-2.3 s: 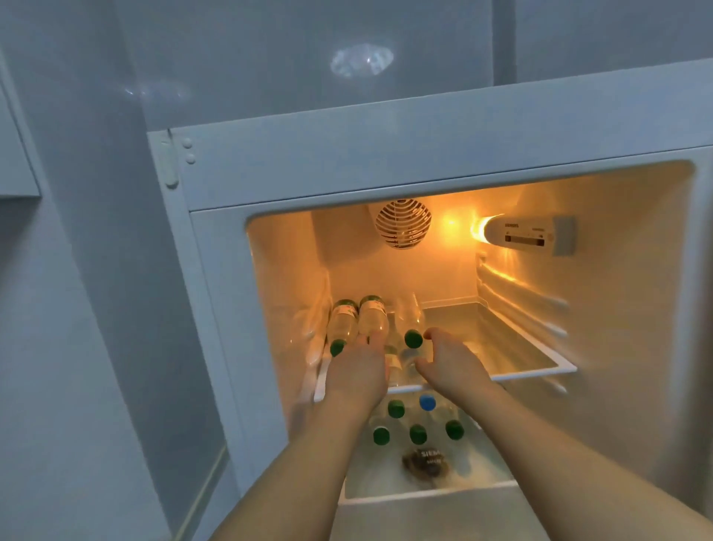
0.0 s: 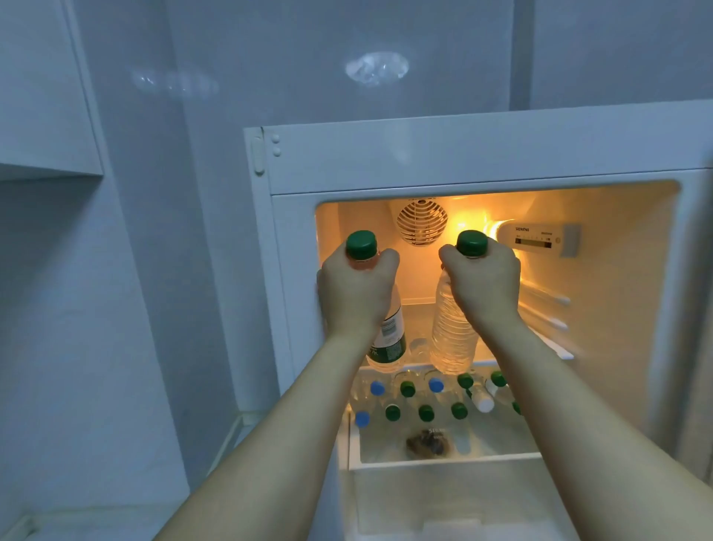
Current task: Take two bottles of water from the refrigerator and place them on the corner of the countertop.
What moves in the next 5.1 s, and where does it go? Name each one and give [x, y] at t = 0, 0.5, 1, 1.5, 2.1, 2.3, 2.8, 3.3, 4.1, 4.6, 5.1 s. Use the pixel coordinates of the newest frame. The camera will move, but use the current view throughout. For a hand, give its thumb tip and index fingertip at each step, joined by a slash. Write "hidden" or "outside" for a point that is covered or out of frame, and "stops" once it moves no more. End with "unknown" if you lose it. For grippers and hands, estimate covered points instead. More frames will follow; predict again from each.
green-capped water bottle with green and white label: [379, 310] [223, 432] hidden hidden hidden hidden hidden hidden hidden hidden hidden
green-capped clear ribbed bottle without label: [458, 312] [388, 410] outside hidden hidden hidden hidden hidden hidden hidden hidden
left hand: [383, 252]/[379, 265] [231, 310]/[232, 331] unknown
right hand: [440, 245]/[447, 258] [371, 303]/[386, 323] outside unknown

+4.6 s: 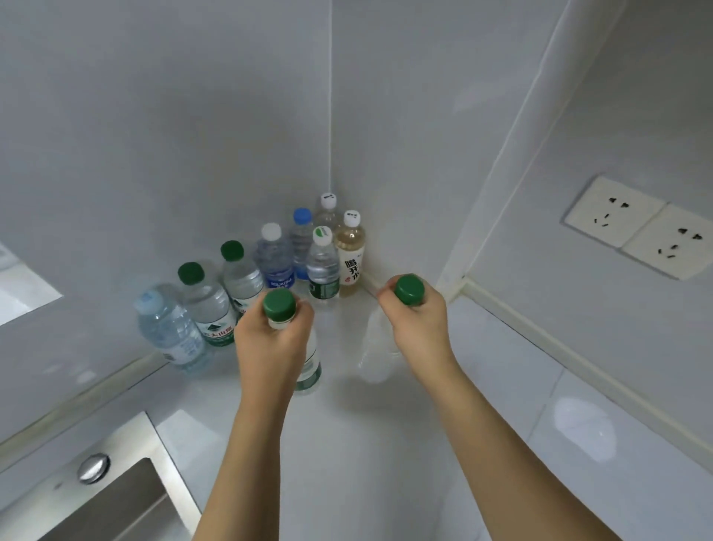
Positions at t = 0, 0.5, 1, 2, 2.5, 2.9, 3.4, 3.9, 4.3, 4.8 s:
green-capped water bottle with green and white label: [299, 348] [241, 307] [245, 322] [262, 304] [258, 310] [258, 310] hidden hidden hidden hidden
green-capped clear ribbed bottle without label: [387, 335] [295, 275] [293, 284] [292, 283] [288, 289] [288, 289] hidden hidden hidden hidden
left hand: [304, 304]/[298, 319] [261, 296]/[256, 297] [273, 337]/[245, 311] [281, 326]/[258, 314] [357, 366]/[331, 344] [530, 428]/[520, 383] outside unknown
right hand: [382, 292]/[388, 301] [277, 262]/[284, 265] [272, 271]/[279, 280] [291, 287]/[291, 283] [411, 369]/[422, 340] [583, 469]/[601, 431] outside unknown

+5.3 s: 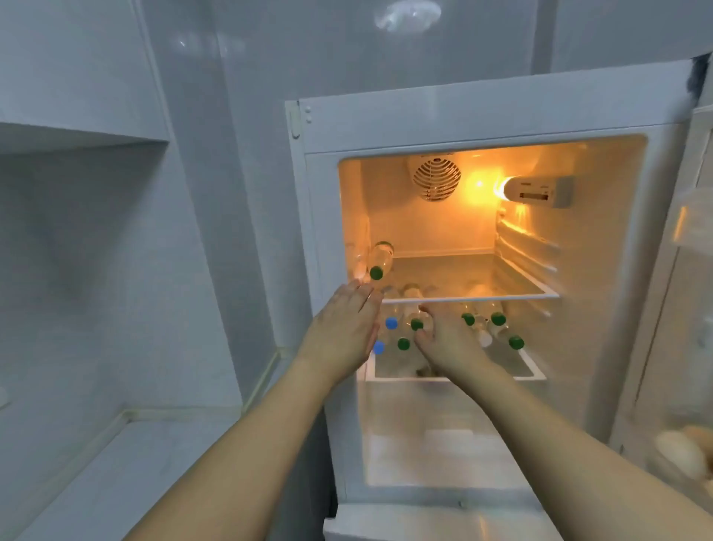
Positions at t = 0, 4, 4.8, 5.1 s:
green-capped water bottle with green and white label: [380, 260] [401, 344] [371, 373] [304, 428]
blue-capped water bottle with blue label: hidden [457, 311] [449, 347] [393, 384]
left hand: [369, 329]/[371, 300] [408, 309]/[402, 322] [375, 328]/[365, 340] [305, 377]/[297, 393]
right hand: [419, 326]/[414, 308] [462, 299]/[474, 305] [453, 304]/[465, 309] [397, 335]/[407, 336]

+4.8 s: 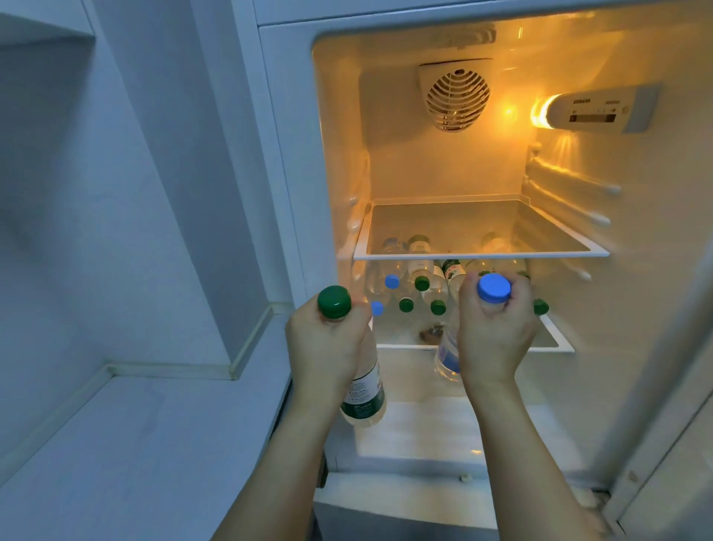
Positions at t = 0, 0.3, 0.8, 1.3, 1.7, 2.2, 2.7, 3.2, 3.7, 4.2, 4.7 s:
green-capped water bottle with green and white label: [355, 366] [247, 452] outside hidden hidden hidden hidden hidden hidden hidden hidden
blue-capped water bottle with blue label: [466, 332] [393, 380] outside outside hidden hidden hidden hidden hidden hidden hidden
left hand: [363, 305]/[350, 319] [261, 374]/[252, 393] outside unknown
right hand: [472, 272]/[489, 278] [392, 315]/[407, 317] [159, 477]/[172, 480] outside unknown

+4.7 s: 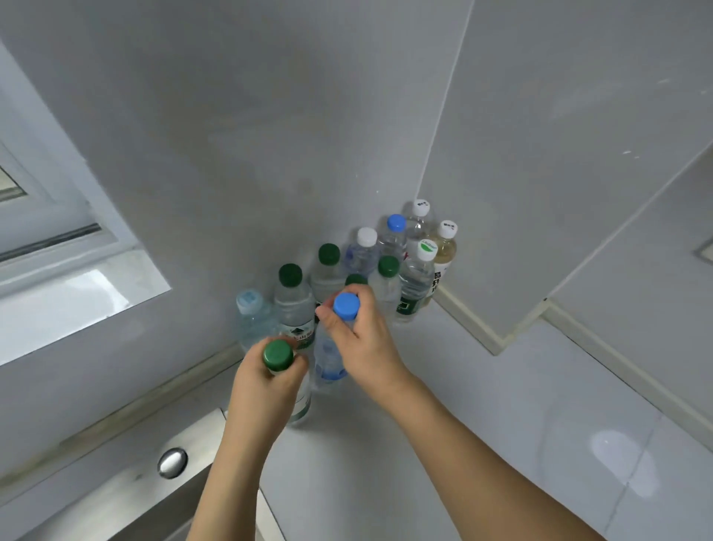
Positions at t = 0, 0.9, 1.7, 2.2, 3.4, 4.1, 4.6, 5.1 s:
green-capped water bottle with green and white label: [292, 387] [280, 370] [273, 368] [273, 368] hidden hidden hidden hidden
blue-capped water bottle with blue label: [333, 344] [319, 342] [311, 340] [311, 340] hidden hidden hidden hidden
left hand: [300, 358]/[303, 349] [302, 392]/[280, 379] [327, 413]/[278, 404] [512, 470]/[488, 422] unknown
right hand: [317, 308]/[335, 301] [305, 325]/[314, 303] [388, 386]/[398, 344] [596, 500]/[608, 451] unknown

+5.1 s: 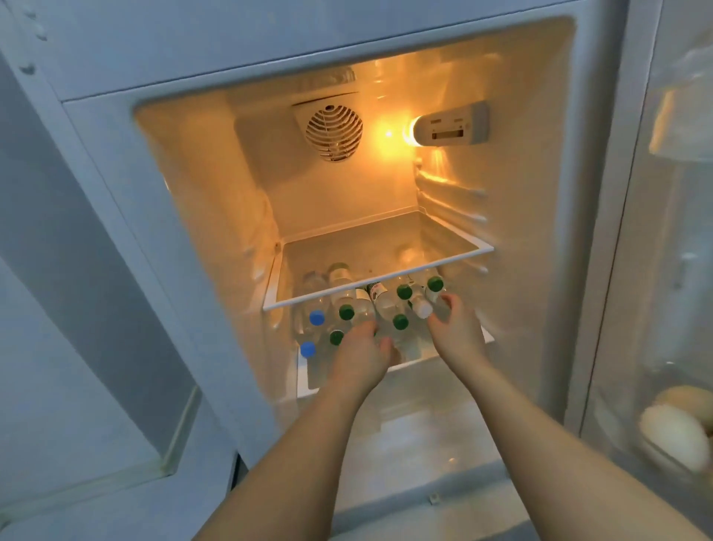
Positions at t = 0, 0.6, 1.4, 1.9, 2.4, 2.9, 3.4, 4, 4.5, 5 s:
green-capped clear ribbed bottle without label: [396, 280] [388, 270] [386, 297] [376, 328] [382, 325] [390, 331] [349, 378] [280, 533] hidden hidden
green-capped water bottle with green and white label: [422, 271] [417, 263] [450, 284] [436, 302] [427, 307] [436, 311] [428, 336] [362, 457] outside hidden
left hand: [385, 337]/[383, 333] [408, 281]/[408, 296] [373, 297]/[379, 314] [359, 276]/[353, 309] [373, 281]/[368, 289] [391, 297]/[391, 306] [344, 329]/[345, 348] [266, 467]/[266, 484] unknown
right hand: [432, 313]/[437, 299] [420, 273]/[430, 277] [463, 285]/[468, 293] [431, 268]/[444, 281] [414, 275]/[427, 271] [436, 283]/[436, 289] [423, 287]/[429, 297] [346, 398]/[358, 405] outside unknown

